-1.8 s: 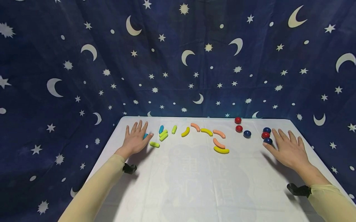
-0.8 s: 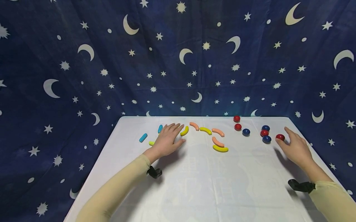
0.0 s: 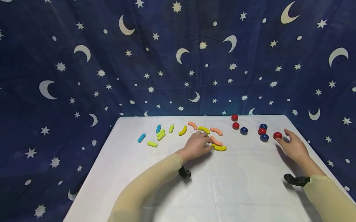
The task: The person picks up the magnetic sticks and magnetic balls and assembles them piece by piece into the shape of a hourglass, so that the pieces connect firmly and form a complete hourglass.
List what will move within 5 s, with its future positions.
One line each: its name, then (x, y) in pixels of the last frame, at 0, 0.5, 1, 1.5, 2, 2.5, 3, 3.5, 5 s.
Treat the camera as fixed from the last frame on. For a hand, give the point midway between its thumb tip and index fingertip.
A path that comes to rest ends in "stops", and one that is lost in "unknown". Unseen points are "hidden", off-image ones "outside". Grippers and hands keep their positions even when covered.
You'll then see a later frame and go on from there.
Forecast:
yellow curved magnetic stick: (219, 148) (220, 149) (216, 153) (196, 157) (193, 157) (185, 152) (184, 151) (183, 151) (183, 159)
red magnetic ball: (278, 136) (278, 136) (278, 135) (282, 138) (235, 139) (202, 151) (199, 149) (200, 150) (192, 149)
left hand: (214, 147) (221, 149) (217, 153) (196, 157) (190, 155) (185, 155) (184, 153) (184, 153) (189, 153)
right hand: (286, 134) (287, 134) (283, 135) (287, 138) (237, 140) (203, 153) (200, 151) (200, 152) (193, 151)

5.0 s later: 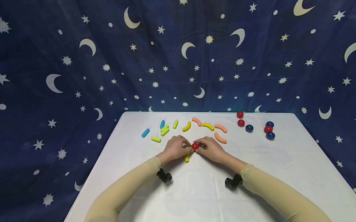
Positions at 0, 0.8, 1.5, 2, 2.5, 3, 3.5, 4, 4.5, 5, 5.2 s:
yellow curved magnetic stick: (187, 155) (187, 156) (187, 155) (187, 156) (187, 156) (187, 155) (187, 155) (186, 155) (187, 157) (193, 164) (194, 165)
pink curved magnetic stick: (220, 139) (220, 139) (219, 139) (219, 144) (220, 146) (222, 144) (215, 145) (205, 145) (204, 145) (200, 145) (199, 144)
right hand: (196, 147) (201, 147) (219, 139) (221, 144) (226, 142) (222, 143) (217, 147) (206, 148) (207, 148) (204, 146) (205, 146)

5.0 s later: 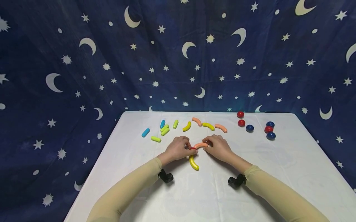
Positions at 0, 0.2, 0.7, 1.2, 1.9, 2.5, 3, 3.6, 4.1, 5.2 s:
yellow curved magnetic stick: (193, 164) (194, 165) (194, 166) (194, 166) (193, 168) (193, 168) (193, 168) (193, 168) (193, 168) (205, 172)
red magnetic ball: (192, 150) (192, 151) (191, 154) (191, 155) (191, 156) (191, 156) (191, 156) (191, 156) (191, 156) (195, 162)
pink curved magnetic stick: (200, 145) (199, 145) (197, 145) (196, 145) (197, 146) (196, 146) (196, 146) (197, 146) (196, 146) (194, 152)
dark blue magnetic ball: (271, 136) (271, 136) (271, 136) (271, 136) (271, 136) (271, 135) (271, 137) (239, 139) (210, 145) (202, 145)
right hand: (205, 146) (205, 146) (202, 144) (232, 133) (278, 130) (277, 135) (276, 137) (240, 139) (211, 146) (202, 146)

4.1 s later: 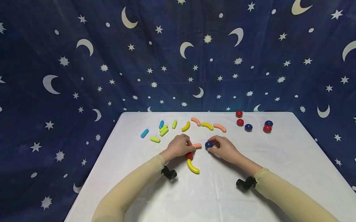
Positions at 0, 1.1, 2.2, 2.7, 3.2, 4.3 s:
yellow curved magnetic stick: (192, 168) (204, 172) (209, 170) stops
red magnetic ball: (189, 156) (195, 162) stops
pink curved magnetic stick: (195, 146) (193, 152) (192, 155) stops
dark blue magnetic ball: (209, 145) (201, 145) (198, 146) stops
yellow curved magnetic stick: (208, 125) (208, 125) (208, 125) (207, 125) (209, 130) (207, 144)
right hand: (210, 146) (201, 146) (223, 125) (211, 123) (210, 132) (208, 145)

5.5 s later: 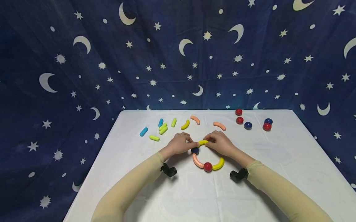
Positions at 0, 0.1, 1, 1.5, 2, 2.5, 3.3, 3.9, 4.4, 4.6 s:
pink curved magnetic stick: (197, 162) (197, 163) (197, 164) (197, 164) (197, 164) (197, 164) (197, 164) (197, 164) (201, 168) (201, 169)
dark blue magnetic ball: (195, 150) (194, 151) (193, 153) (193, 153) (193, 153) (193, 153) (193, 153) (193, 153) (193, 158) (193, 158)
yellow curved magnetic stick: (203, 142) (201, 142) (199, 142) (199, 142) (199, 142) (199, 142) (199, 142) (199, 142) (195, 146) (195, 146)
red magnetic ball: (267, 127) (267, 127) (267, 127) (268, 126) (267, 127) (259, 129) (213, 139) (208, 141) (203, 142) (203, 143)
right hand: (206, 143) (204, 143) (245, 124) (272, 123) (273, 128) (262, 129) (214, 141) (209, 143) (206, 142) (217, 145)

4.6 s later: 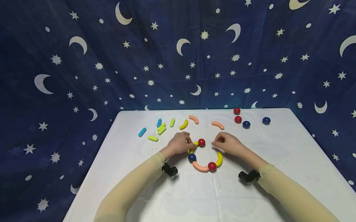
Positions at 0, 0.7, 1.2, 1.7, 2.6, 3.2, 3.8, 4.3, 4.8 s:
yellow curved magnetic stick: (220, 159) (216, 158) (213, 152) (212, 151) (215, 154) (212, 159) stops
red magnetic ball: (212, 166) (213, 167) (215, 162) (215, 161) (208, 161) (201, 160) stops
pink curved magnetic stick: (200, 168) (200, 169) (204, 167) (204, 167) (197, 158) (195, 151) stops
dark blue magnetic ball: (192, 158) (192, 159) (193, 160) (193, 161) (193, 147) (198, 141) stops
yellow curved magnetic stick: (194, 146) (194, 148) (194, 149) (195, 149) (201, 141) (208, 141) stops
red magnetic ball: (201, 142) (202, 143) (202, 144) (203, 144) (212, 143) (216, 148) stops
left hand: (194, 148) (195, 148) (196, 148) (198, 148) (193, 147) (196, 141) (185, 138) (152, 138) (152, 139)
right hand: (215, 144) (220, 158) (216, 152) (211, 149) (213, 142) (218, 149) stops

